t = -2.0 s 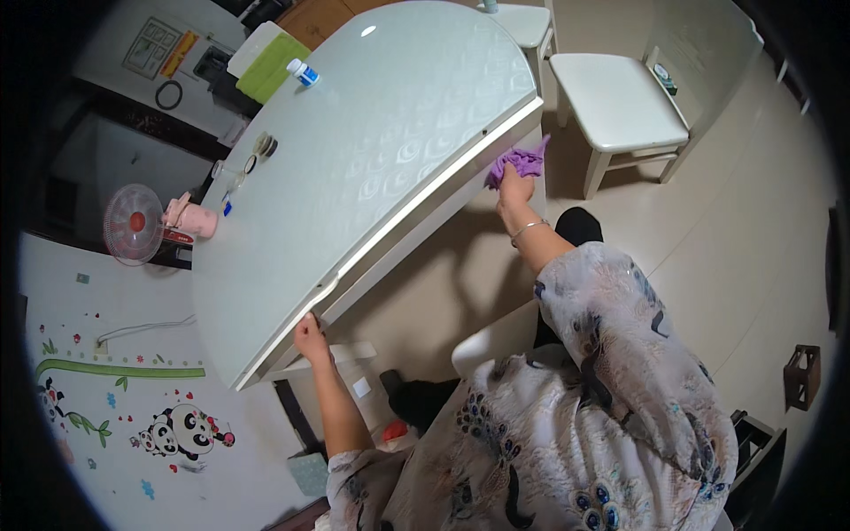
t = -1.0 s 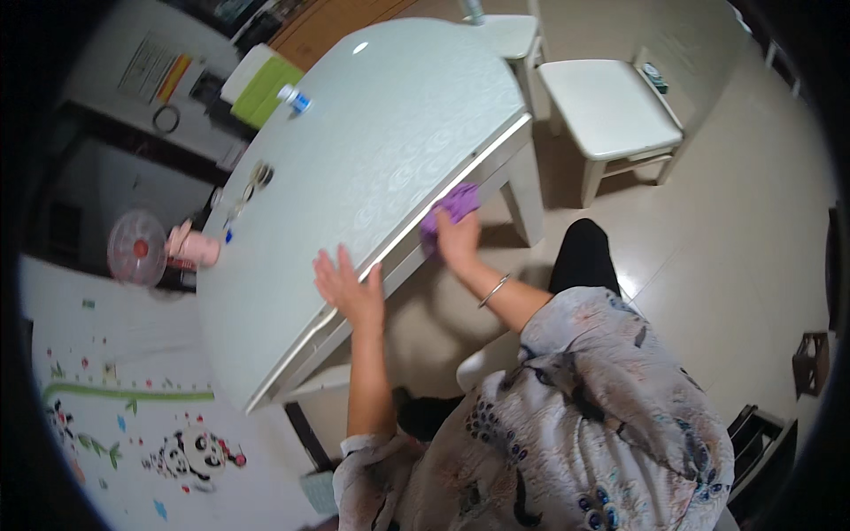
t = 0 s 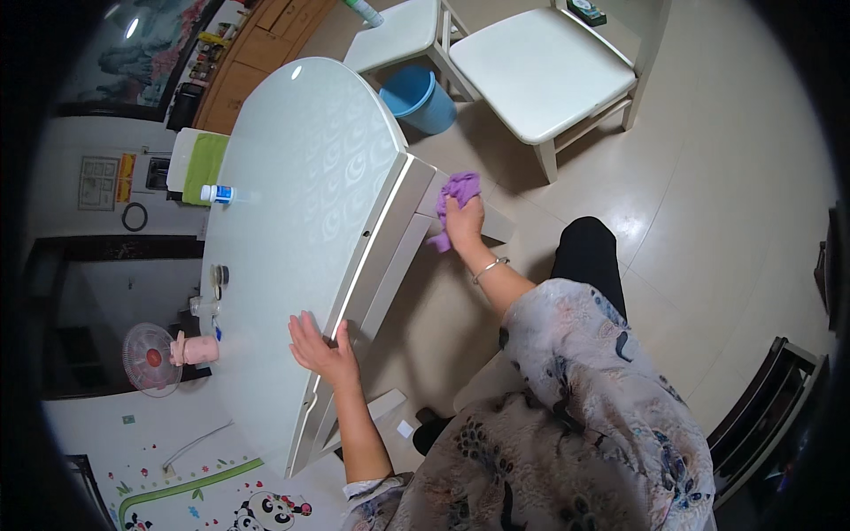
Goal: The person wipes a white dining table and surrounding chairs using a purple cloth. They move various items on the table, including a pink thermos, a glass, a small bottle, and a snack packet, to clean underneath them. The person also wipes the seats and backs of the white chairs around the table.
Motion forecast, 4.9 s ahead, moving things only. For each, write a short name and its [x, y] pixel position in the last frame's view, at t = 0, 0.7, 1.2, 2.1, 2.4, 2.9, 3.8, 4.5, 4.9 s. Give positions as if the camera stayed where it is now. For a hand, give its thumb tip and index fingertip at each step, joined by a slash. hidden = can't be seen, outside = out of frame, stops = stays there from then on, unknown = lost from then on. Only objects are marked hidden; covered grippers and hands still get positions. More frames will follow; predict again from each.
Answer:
purple cloth: [456, 196] [457, 186] [403, 279] [413, 273] [378, 337] [337, 296] [317, 232] [262, 296] [178, 300]
left hand: [342, 323]/[303, 314] [342, 327]/[302, 319] [342, 323]/[302, 314] [337, 345]/[291, 332] [320, 379]/[284, 377] [364, 396]/[348, 393] [314, 267]/[298, 261] [194, 330]/[192, 324] [167, 362]/[164, 355]
right hand: [444, 202]/[450, 193] [449, 192]/[455, 187] [395, 273]/[402, 260] [392, 280]/[404, 269] [371, 327]/[368, 318] [332, 289]/[323, 278] [336, 199]/[317, 185] [289, 209]/[280, 203] [176, 177]/[162, 180]

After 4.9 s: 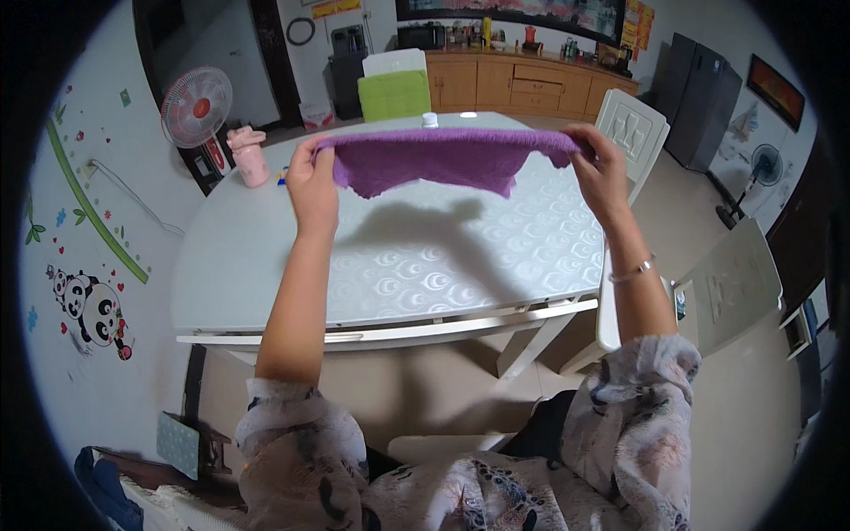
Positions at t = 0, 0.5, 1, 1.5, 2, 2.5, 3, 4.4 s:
purple cloth: [445, 158] [440, 270] [435, 258] [398, 261] [399, 229] [404, 250] [405, 241] [497, 217]
left hand: [329, 145]/[331, 137] [357, 289]/[363, 281] [387, 294]/[384, 270] [348, 286]/[348, 270] [397, 247]/[393, 226] [400, 279]/[400, 252] [315, 325]/[311, 303] [441, 152]/[420, 138]
right hand: [568, 148]/[563, 134] [545, 277]/[538, 277] [517, 266]/[515, 254] [429, 238]/[414, 207] [420, 251]/[417, 230] [422, 270]/[422, 245] [399, 261]/[415, 234] [480, 237]/[505, 217]

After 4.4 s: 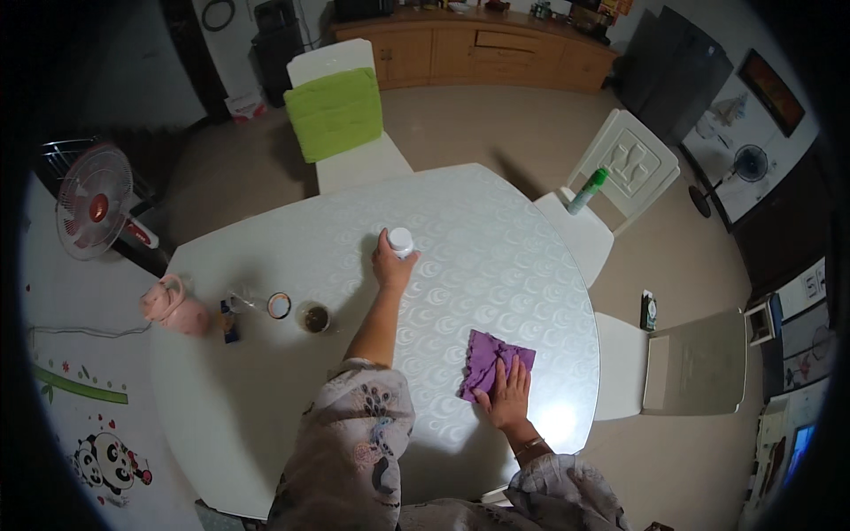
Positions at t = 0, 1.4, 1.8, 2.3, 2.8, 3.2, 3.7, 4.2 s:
purple cloth: [493, 362] [378, 377] [555, 315] [472, 445] [531, 436] [437, 420] [330, 398] [402, 472]
small white bottle with blue label: [400, 243] [302, 462] [340, 452] [312, 474] [307, 495] [294, 477] [236, 508] [217, 518]
left hand: [417, 253]/[386, 230] [317, 461]/[300, 443] [350, 455]/[332, 434] [304, 460]/[308, 443] [296, 479]/[300, 452] [282, 452]/[302, 447] [225, 493]/[240, 483] [213, 500]/[224, 493]
right hand: [477, 391]/[502, 359] [365, 399]/[375, 369] [542, 326]/[561, 307] [447, 458]/[474, 442] [513, 446]/[537, 431] [432, 439]/[436, 416] [307, 421]/[316, 389] [389, 485]/[395, 471]

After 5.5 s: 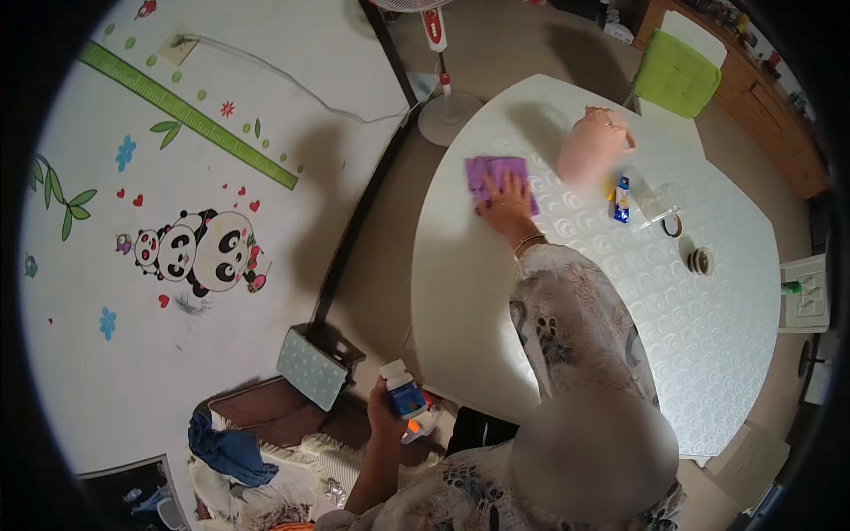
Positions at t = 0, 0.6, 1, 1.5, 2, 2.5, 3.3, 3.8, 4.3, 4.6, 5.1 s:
purple cloth: [499, 182] [569, 354] [572, 330] [445, 335] [655, 412] [651, 373] [643, 375] [658, 362] [660, 288] [657, 317] [665, 342]
small white bottle with blue label: [402, 389] [404, 378] [427, 349] [392, 358] [479, 366] [488, 292] [498, 306] [505, 315] stops
blue snack packet: [622, 199] [622, 199] [622, 199] [622, 199] [622, 199] [622, 199] [617, 195] [625, 272] [604, 324] [589, 327] [663, 390]
left hand: [379, 383]/[395, 368] [384, 366]/[404, 358] [407, 333]/[429, 325] [370, 341]/[394, 330] [471, 352]/[473, 336] [497, 298]/[474, 266] [612, 221]/[604, 206] [609, 286]/[604, 272] [584, 318]/[587, 321] [574, 324]/[576, 325] [645, 392]/[653, 377]
right hand: [477, 208]/[484, 180] [549, 367]/[567, 346] [549, 335]/[574, 315] [429, 358]/[432, 332] [631, 405]/[653, 400] [627, 374]/[648, 357] [617, 382]/[639, 366] [639, 370]/[658, 355] [633, 295]/[650, 278] [629, 328]/[647, 304] [667, 387]/[654, 379]

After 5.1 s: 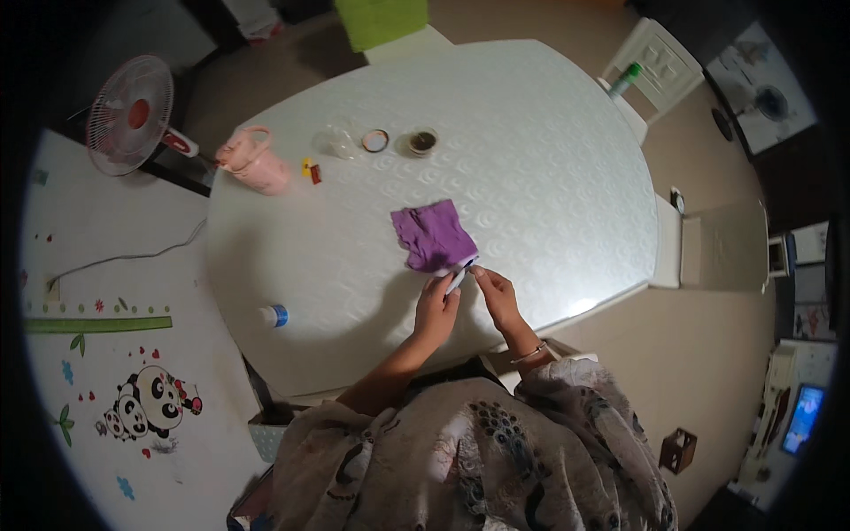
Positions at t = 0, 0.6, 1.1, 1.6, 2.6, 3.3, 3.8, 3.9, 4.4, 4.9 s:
purple cloth: [433, 235] [433, 230] [415, 270] [489, 171] [586, 233] [621, 228] [630, 200] [630, 207] [514, 192] [596, 143]
blue snack packet: [458, 277] [492, 289] [548, 265] [607, 233] [655, 256] [689, 238] [690, 236] [689, 233] [687, 228] [689, 218]
left hand: [454, 290]/[451, 271] [444, 259]/[446, 229] [416, 301]/[416, 275] [503, 205]/[489, 175] [588, 262]/[585, 232] [621, 252]/[616, 228] [635, 221]/[626, 199] [631, 229]/[624, 207] [529, 201]/[505, 189] [607, 161]/[595, 141]
right hand: [479, 268]/[468, 269] [517, 290]/[519, 273] [537, 277]/[545, 266] [597, 240]/[596, 238] [649, 261]/[643, 261] [680, 242]/[676, 242] [681, 236]/[677, 239] [680, 234]/[677, 237] [679, 232]/[676, 234] [684, 222]/[681, 224]

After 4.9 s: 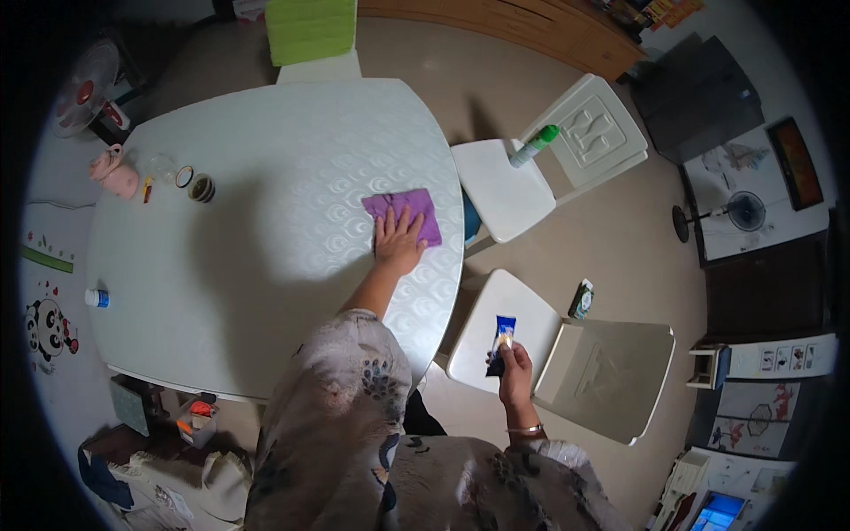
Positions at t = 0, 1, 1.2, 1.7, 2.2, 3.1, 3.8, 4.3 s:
purple cloth: [404, 216] [452, 372] [572, 405] [645, 393] [663, 336] [673, 262] [638, 204] [632, 203]
blue snack packet: [501, 344] [582, 433] [605, 454] [650, 440] [669, 400] [680, 282] [668, 189] [643, 153]
left hand: [422, 242]/[417, 213] [451, 364]/[452, 353] [570, 408]/[570, 400] [637, 402]/[646, 394] [658, 342]/[663, 334] [675, 261]/[669, 258] [637, 199]/[634, 199] [631, 200]/[624, 201]
right hand: [504, 344]/[499, 346] [583, 435]/[579, 429] [607, 455]/[604, 449] [650, 442]/[647, 439] [670, 401]/[668, 398] [680, 284]/[677, 283] [671, 189]/[666, 190] [645, 151]/[641, 152]

